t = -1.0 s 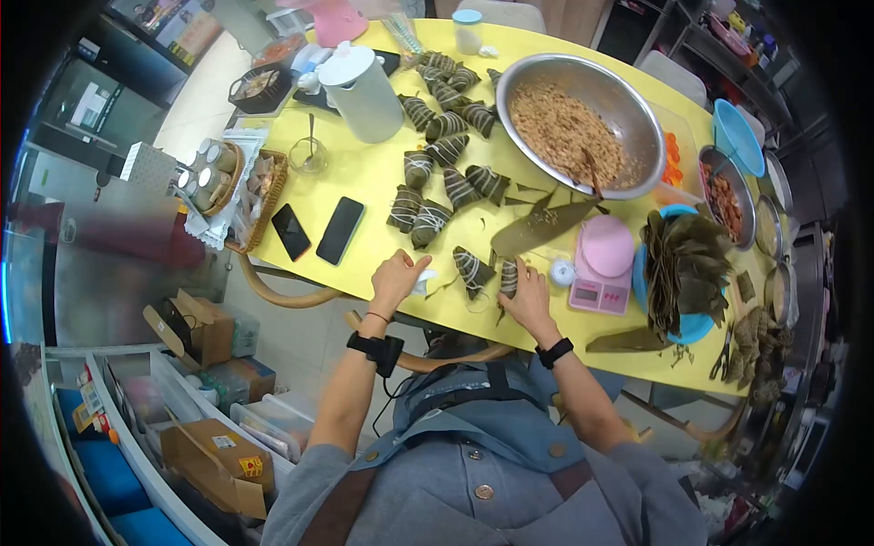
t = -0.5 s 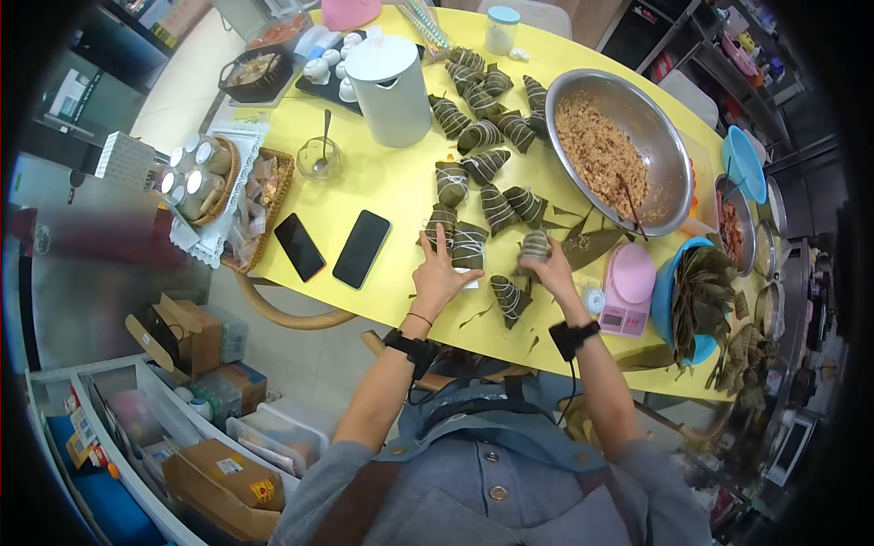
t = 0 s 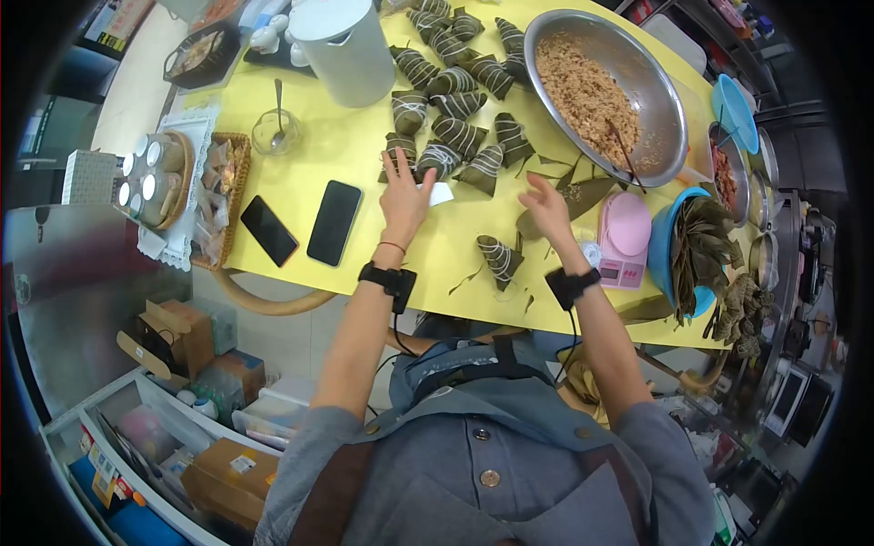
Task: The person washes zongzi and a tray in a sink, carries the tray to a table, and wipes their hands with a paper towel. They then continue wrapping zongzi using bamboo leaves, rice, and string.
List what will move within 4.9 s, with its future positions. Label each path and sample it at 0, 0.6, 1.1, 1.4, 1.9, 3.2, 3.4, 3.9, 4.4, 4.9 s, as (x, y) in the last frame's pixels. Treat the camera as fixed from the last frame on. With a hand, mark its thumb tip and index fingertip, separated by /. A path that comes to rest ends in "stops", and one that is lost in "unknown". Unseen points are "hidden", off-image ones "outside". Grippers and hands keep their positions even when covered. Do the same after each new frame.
string-tied leaf zongzi: (500, 259) (507, 255) (566, 241) (565, 249) (552, 246) (537, 243) (532, 262) (520, 252) (533, 229) (542, 224)
crumpled white paper towel: (440, 194) (399, 206) (381, 217) stops
white cotton string: (501, 258) (508, 247) (568, 237) (565, 250) (559, 256) (581, 250) (578, 260) (536, 245) (541, 254) (546, 278)
left hand: (434, 175)/(396, 150) (405, 208)/(385, 200) (510, 228)/(514, 215) (561, 254)/(562, 240) (551, 232)/(567, 234) (534, 226)/(552, 231) (548, 250)/(561, 260) (514, 226)/(543, 232) (524, 216)/(545, 220) (560, 235)/(545, 205)
right hand: (519, 197)/(532, 180) (503, 255)/(510, 236) (594, 231)/(563, 215) (583, 248)/(565, 233) (593, 277)/(587, 256) (640, 257)/(637, 253) (645, 257)/(644, 253) (569, 281)/(572, 254) (581, 264)/(556, 251) (574, 272)/(561, 280)

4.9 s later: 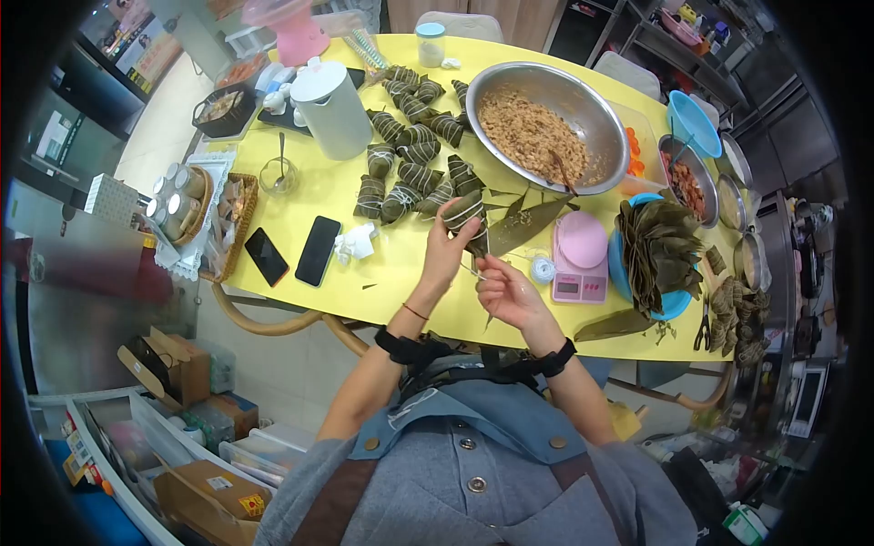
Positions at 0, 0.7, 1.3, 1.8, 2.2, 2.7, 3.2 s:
string-tied leaf zongzi: (467, 221) (444, 207) (464, 222) (499, 259) (508, 250) (512, 240) (509, 240)
white cotton string: (477, 268) (480, 257) (469, 228) (469, 229) (485, 247) (475, 222) (484, 235)
left hand: (475, 221)/(464, 203) (419, 186)/(460, 203) (454, 205)/(468, 202) (465, 216)/(457, 223) (501, 259)/(496, 229) (460, 223)/(462, 228) (490, 243)/(489, 219)
right hand: (496, 254)/(484, 261) (509, 275)/(509, 280) (496, 265)/(521, 219) (510, 266)/(519, 242) (523, 243)/(521, 240) (534, 236)/(542, 226) (519, 242)/(529, 231)

